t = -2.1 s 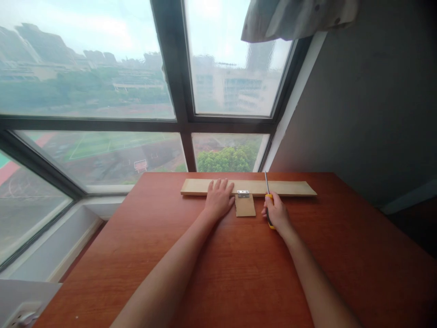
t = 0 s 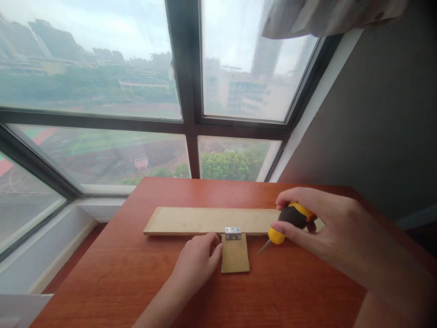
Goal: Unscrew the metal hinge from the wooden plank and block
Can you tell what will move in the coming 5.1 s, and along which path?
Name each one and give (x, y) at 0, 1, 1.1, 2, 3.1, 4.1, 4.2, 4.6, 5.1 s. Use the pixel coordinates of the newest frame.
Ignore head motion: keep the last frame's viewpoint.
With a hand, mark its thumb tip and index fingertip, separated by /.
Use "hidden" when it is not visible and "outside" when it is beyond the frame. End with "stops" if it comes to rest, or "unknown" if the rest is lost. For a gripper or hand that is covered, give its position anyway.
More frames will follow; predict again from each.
yellow and black screwdriver: (284, 226) (254, 220) (253, 220) (254, 218) (251, 227) (268, 218) (268, 218) (262, 222) (261, 219)
left hand: (219, 245)/(218, 252) (227, 253)/(223, 249) (227, 254)/(223, 250) (228, 254)/(227, 249) stops
right hand: (277, 220)/(279, 208) (253, 220)/(252, 210) (253, 220)/(252, 211) (253, 217)/(252, 207) (257, 232)/(242, 217) (274, 218)/(269, 209) (272, 217)/(268, 208) (270, 222)/(254, 209) (266, 214)/(256, 203)

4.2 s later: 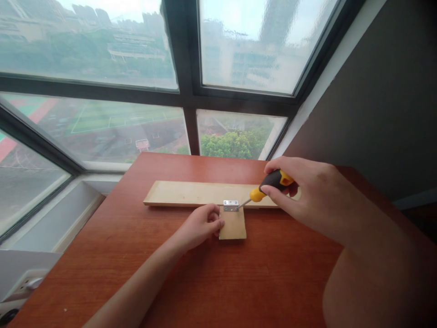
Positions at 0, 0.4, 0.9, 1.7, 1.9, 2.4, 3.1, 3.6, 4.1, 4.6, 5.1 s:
right hand: (268, 187)/(266, 179) (266, 191)/(250, 179) (262, 184)/(253, 173) (256, 179)/(259, 177) (264, 187)/(252, 168) (261, 186)/(252, 165) (266, 180)/(254, 169) (265, 185)/(251, 160) (260, 184)/(254, 163) (260, 179)/(259, 163) (260, 172)/(260, 167)

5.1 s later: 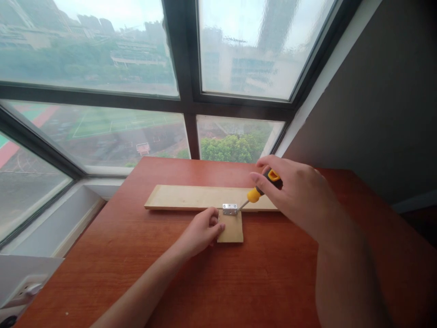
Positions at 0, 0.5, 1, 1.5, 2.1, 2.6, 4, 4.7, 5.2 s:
yellow and black screwdriver: (259, 189) (259, 189) (256, 191) (255, 192) (246, 191) (246, 193) (244, 194) (242, 192) (241, 191)
right hand: (258, 176)/(258, 171) (261, 176)/(255, 168) (264, 189)/(251, 174) (260, 187)/(251, 176) (251, 189)/(246, 180) (250, 189)/(246, 184) (242, 195)/(236, 178) (244, 187)/(234, 165) (243, 192)/(235, 170)

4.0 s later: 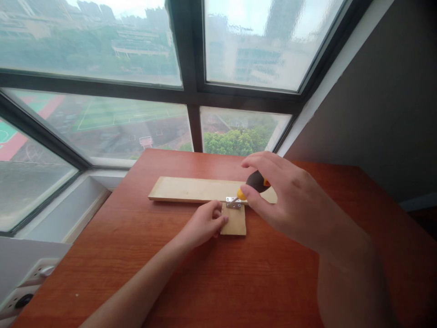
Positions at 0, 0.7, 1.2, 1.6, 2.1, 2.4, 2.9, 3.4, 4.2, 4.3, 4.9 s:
right hand: (247, 187)/(241, 170) (249, 180)/(239, 156) (248, 184)/(240, 162) (249, 190)/(237, 170) (247, 187)/(240, 168) (254, 187)/(240, 166) (244, 184)/(240, 160) (245, 175)/(245, 164) (243, 180)/(243, 167) (251, 178)/(244, 164) (244, 188)/(241, 164)

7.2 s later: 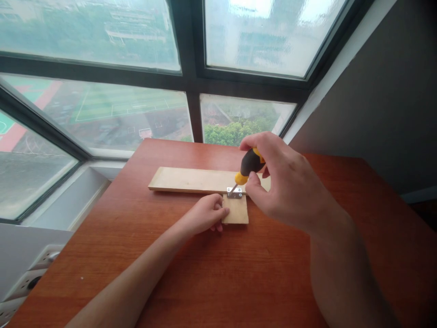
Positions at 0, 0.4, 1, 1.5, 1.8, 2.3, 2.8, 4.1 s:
yellow and black screwdriver: (246, 170) (249, 170) (250, 167) (258, 164) (263, 164) (262, 165) (262, 171) (261, 170)
right hand: (255, 176)/(242, 154) (253, 165)/(248, 152) (253, 162)/(251, 144) (270, 162)/(259, 140) (271, 159)/(265, 140) (267, 158)/(263, 140) (258, 164)/(258, 157) (263, 171)/(258, 151)

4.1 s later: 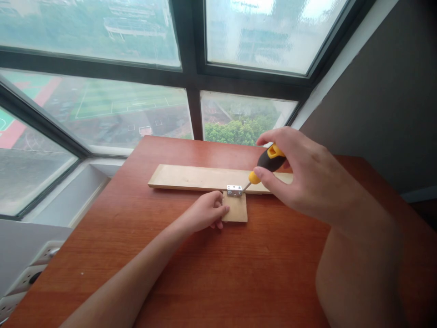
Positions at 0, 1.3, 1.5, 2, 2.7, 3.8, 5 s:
right hand: (263, 169)/(259, 148) (265, 154)/(274, 146) (270, 168)/(259, 137) (264, 154)/(260, 142) (265, 164)/(250, 146) (268, 162)/(252, 141) (256, 157)/(256, 128)

